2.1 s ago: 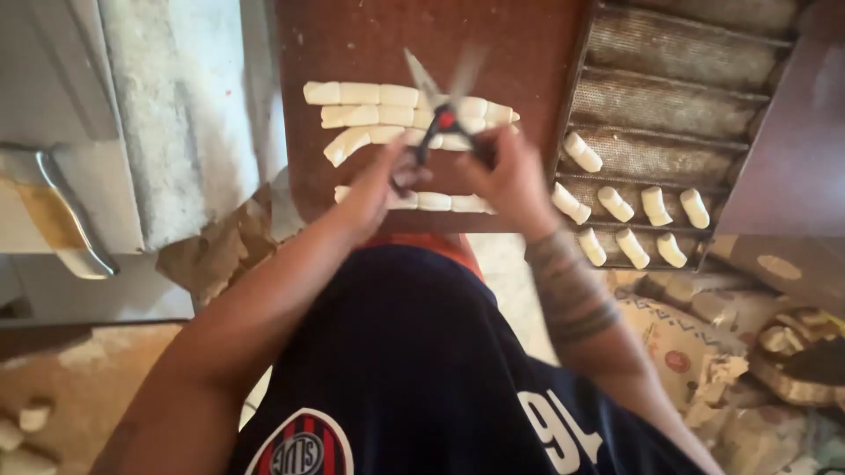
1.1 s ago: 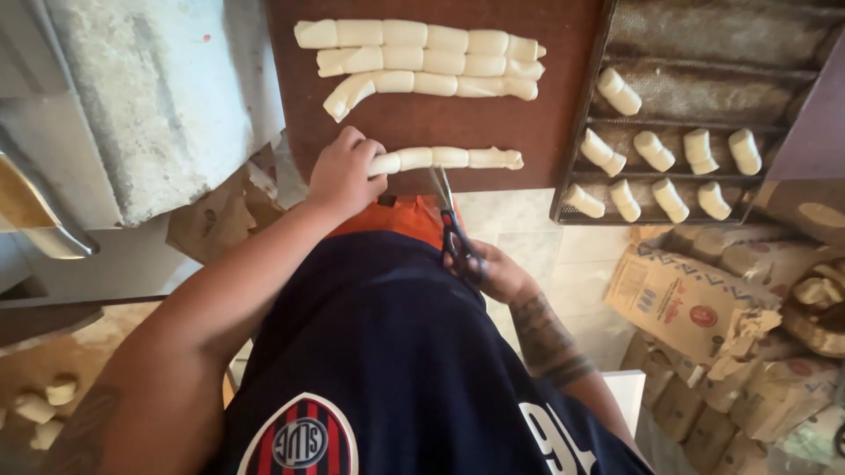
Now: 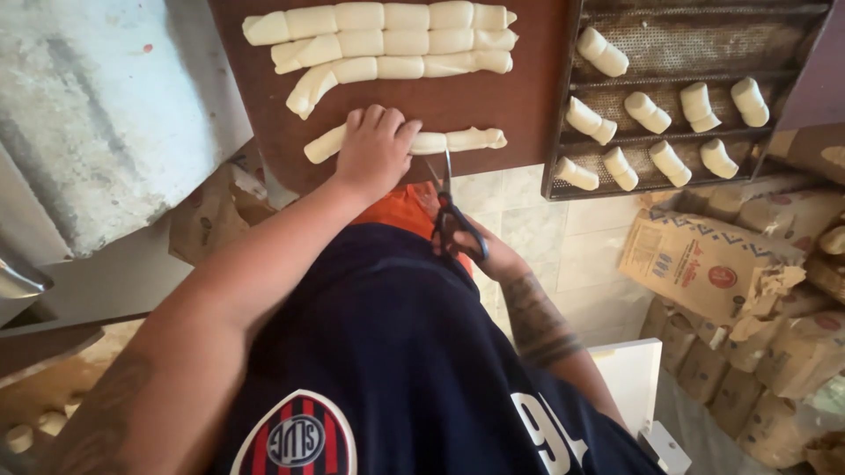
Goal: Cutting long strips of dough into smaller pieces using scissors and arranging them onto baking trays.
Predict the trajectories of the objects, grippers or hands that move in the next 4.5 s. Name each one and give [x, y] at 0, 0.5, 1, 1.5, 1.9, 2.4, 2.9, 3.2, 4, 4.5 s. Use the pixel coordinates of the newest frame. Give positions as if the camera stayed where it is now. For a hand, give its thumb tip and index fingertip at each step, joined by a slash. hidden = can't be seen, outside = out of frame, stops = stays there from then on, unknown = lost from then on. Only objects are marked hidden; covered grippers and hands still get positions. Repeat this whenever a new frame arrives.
black and red scissors: [446, 205] [437, 171] [490, 203] [483, 172] [518, 158] [390, 132] [402, 127] [445, 134] [440, 124] [492, 135]
short dough strip: [429, 141] [440, 132] [475, 135] [473, 124] [460, 119] stops
bent dough strip: [399, 67] [399, 67] [399, 67] [399, 67] [399, 67] [405, 71] [408, 56] [424, 72] [456, 55] [457, 71]
small dough piece: hidden hidden hidden hidden hidden hidden [317, 67] outside stops
left hand: [403, 157]/[413, 128] [401, 150]/[407, 126] [451, 155]/[471, 123] [454, 138]/[461, 123] [426, 135]/[428, 105] [330, 118]/[317, 89] [315, 88]/[315, 60] [359, 87]/[332, 89] [377, 107]/[359, 101] [426, 86]/[401, 81]
right hand: [448, 234]/[435, 218] [439, 198]/[433, 195] [487, 227]/[477, 210] [475, 194]/[470, 191] [497, 191]/[497, 170] [406, 150]/[400, 155] [413, 158]/[422, 155] [457, 165]/[456, 169] [450, 164]/[456, 162] [500, 155]/[485, 159]

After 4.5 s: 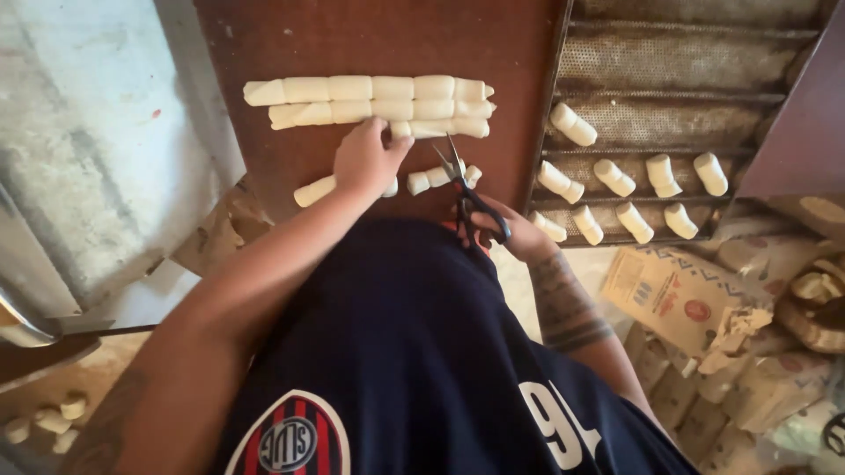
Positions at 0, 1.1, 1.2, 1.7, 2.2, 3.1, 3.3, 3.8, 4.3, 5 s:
black and red scissors: [465, 193] [472, 181] [482, 193] [521, 179] [548, 169] [558, 158] [545, 154] [535, 203] [489, 196] [422, 185]
bent dough strip: [438, 128] [434, 166] [458, 141] [505, 35] stops
dough scrap: [473, 175] [473, 175] [473, 175] [473, 175] [473, 175] [480, 140] [482, 133] [411, 190] [340, 247] hidden
dough scrap: hidden [483, 123] [483, 123] [483, 123] [462, 130] hidden hidden hidden hidden outside
left hand: [409, 140]/[387, 130] [417, 185]/[388, 184] [422, 165]/[402, 160] [444, 137]/[474, 121] [450, 120]/[450, 123] [478, 166]/[480, 173] [464, 175]/[479, 158] [490, 142]/[488, 122] [350, 259]/[347, 244] [117, 414]/[65, 441]
right hand: [470, 214]/[458, 212] [478, 212]/[483, 207] [482, 220]/[487, 212] [517, 205]/[516, 204] [542, 198]/[527, 187] [542, 197]/[538, 178] [530, 191]/[525, 176] [514, 233]/[516, 210] [493, 230]/[494, 226] [420, 209]/[422, 196]

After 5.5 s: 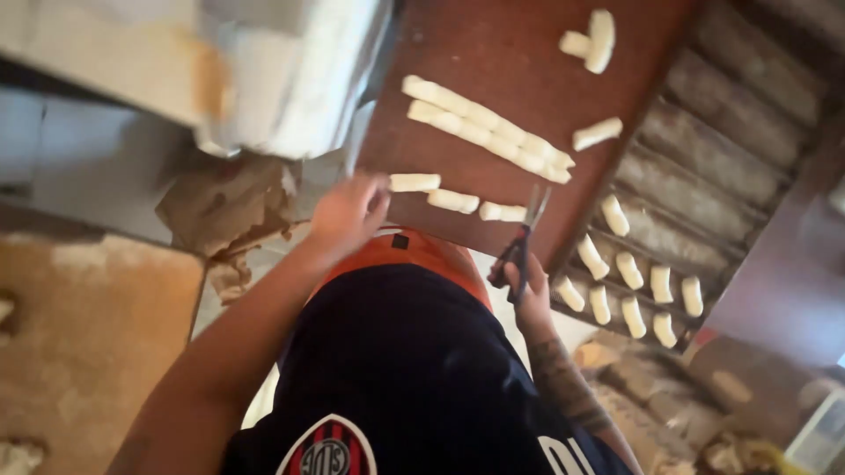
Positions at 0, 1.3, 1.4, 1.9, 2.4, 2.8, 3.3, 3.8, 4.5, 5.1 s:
black and red scissors: [522, 237] [470, 155] [471, 141] [498, 154] [506, 180] [497, 182] [506, 181] [507, 148] [523, 205] [578, 205]
long dough strip: [486, 140] [486, 140] [486, 140] [486, 140] [486, 140] [486, 140] [486, 140] [486, 140] [486, 140] [503, 164]
long dough strip: [486, 117] [510, 128] [509, 127] [522, 129] [522, 134] [513, 138] [521, 130] [543, 145] [548, 149] [534, 155]
small dough piece: hidden hidden hidden [510, 40] [531, 62] stops
small dough piece: hidden hidden hidden hidden hidden hidden hidden [482, 102] [479, 80] [479, 80]
left hand: [388, 202]/[386, 188] [460, 94]/[454, 96] [457, 90]/[453, 96] [495, 35]/outside [486, 111]/[472, 107] [472, 118]/[462, 112] [493, 97]/[480, 89] [492, 106]/[479, 94] [517, 134]/[512, 129] [502, 154]/[504, 139]
right hand: [508, 262]/[504, 263] [491, 178]/[445, 174] [492, 166]/[444, 162] [498, 179]/[470, 172] [519, 203]/[479, 203] [509, 205]/[480, 210] [523, 198]/[486, 208] [511, 168]/[485, 175] [525, 223]/[504, 224] [586, 230]/[548, 224]

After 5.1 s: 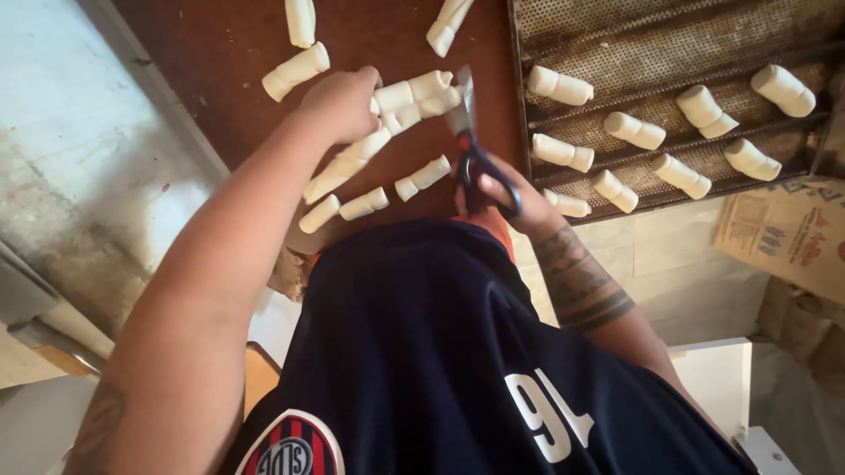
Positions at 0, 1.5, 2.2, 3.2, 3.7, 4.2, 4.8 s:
black and red scissors: [467, 142] [388, 97] [401, 210] [416, 217] [386, 169] [453, 175] [434, 131]
long dough strip: [383, 132] [381, 157] [398, 145] [391, 141] [383, 128] [416, 97] [418, 80]
long dough strip: [411, 90] [387, 58] [399, 57] stops
small dough piece: hidden [352, 67] hidden hidden hidden hidden outside
small dough piece: hidden hidden [345, 172] [296, 168] stops
small dough piece: hidden hidden hidden hidden [344, 150] [293, 135] [293, 135]
left hand: [375, 122]/[374, 94] [353, 84]/[351, 55] [351, 186]/[337, 165] [359, 157]/[367, 127] [342, 158]/[343, 141] [405, 135]/[394, 107] [372, 150]/[365, 119]
right hand: [480, 180]/[455, 178] [384, 128]/[395, 144] [395, 239]/[409, 236] [407, 251]/[412, 250] [378, 208]/[390, 208] [444, 206]/[446, 209] [448, 173]/[438, 139]

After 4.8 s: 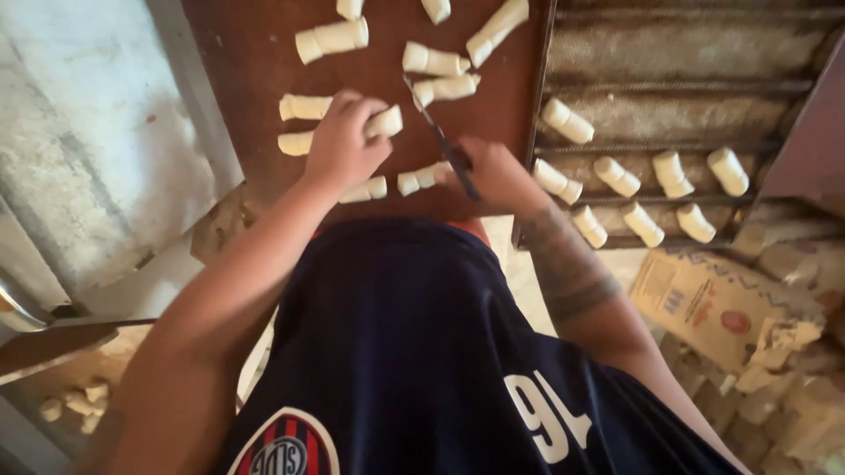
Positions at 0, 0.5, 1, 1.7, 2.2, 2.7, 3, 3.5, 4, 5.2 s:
black and red scissors: [442, 139] [438, 140] outside outside hidden hidden hidden hidden hidden hidden
short dough strip: [422, 178] [422, 178] [422, 178] [422, 178] [422, 178] [422, 178] [422, 178] [422, 178] [422, 178] [750, 109]
bent dough strip: [498, 30] [498, 30] [508, 19] [520, 7] [625, 111] [626, 106] [632, 117] stops
small dough piece: [366, 190] [366, 190] [366, 190] [366, 190] [366, 190] [366, 190] [366, 190] [366, 190] [366, 190] [510, 192]
small dough piece: [383, 123] [336, 171] [294, 205] [289, 220] [366, 219] [541, 195] [581, 190] [682, 104] [693, 98] [704, 118]
left hand: [383, 142]/[384, 110] [344, 184]/[341, 157] [300, 214]/[305, 191] [298, 228]/[294, 206] [372, 227]/[364, 205] [544, 195]/[531, 167] [576, 216]/[558, 182] [478, 231]/[468, 217] [401, 216]/[390, 199] [535, 197]/[520, 166]
right hand: [454, 179]/[450, 146] [473, 171]/[462, 119] outside [500, 22]/[528, 22] [627, 128]/[638, 99] [605, 124]/[633, 107] [555, 213]/[568, 184] [677, 123]/[697, 105] [696, 115]/[716, 96] [738, 128]/[755, 100]

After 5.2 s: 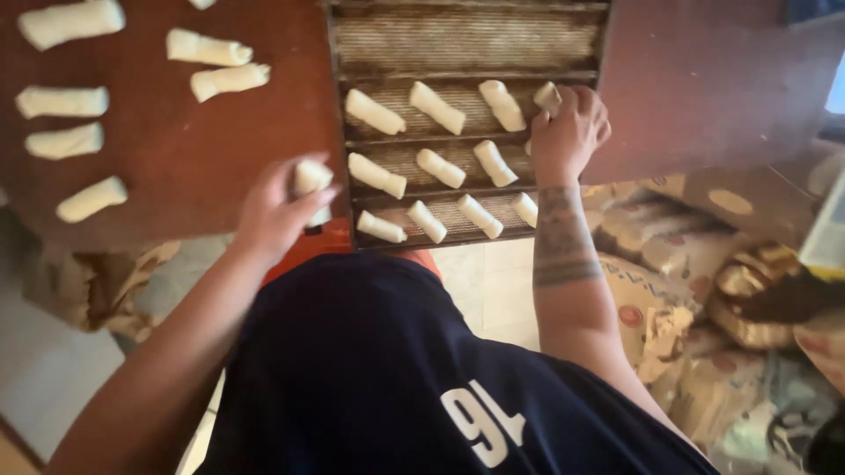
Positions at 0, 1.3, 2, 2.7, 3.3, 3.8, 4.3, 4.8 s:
long dough strip: [230, 80] [226, 101] [275, 179] [381, 138] [501, 30] [508, 45] stops
long dough strip: [209, 49] [207, 77] [425, 43] [445, 38] stops
small dough piece: [91, 199] [91, 199] [91, 199] [91, 199] [91, 199] [167, 194] [453, 103] [558, 32]
small dough piece: [313, 187] [372, 43] stops
left hand: [334, 190]/[325, 161] [133, 127]/[128, 103] [288, 160]/[288, 163] [370, 151]/[361, 134] [161, 209]/[153, 194] [171, 214]/[156, 195] [244, 220]/[236, 184] [162, 211]/[145, 174]
right hand: [549, 121]/[558, 94] [234, 104]/[228, 71] [431, 64]/[435, 35] [384, 158]/[396, 134] [502, 46]/[517, 46] [301, 175]/[297, 137] [447, 158]/[469, 131] [569, 49]/[580, 37]

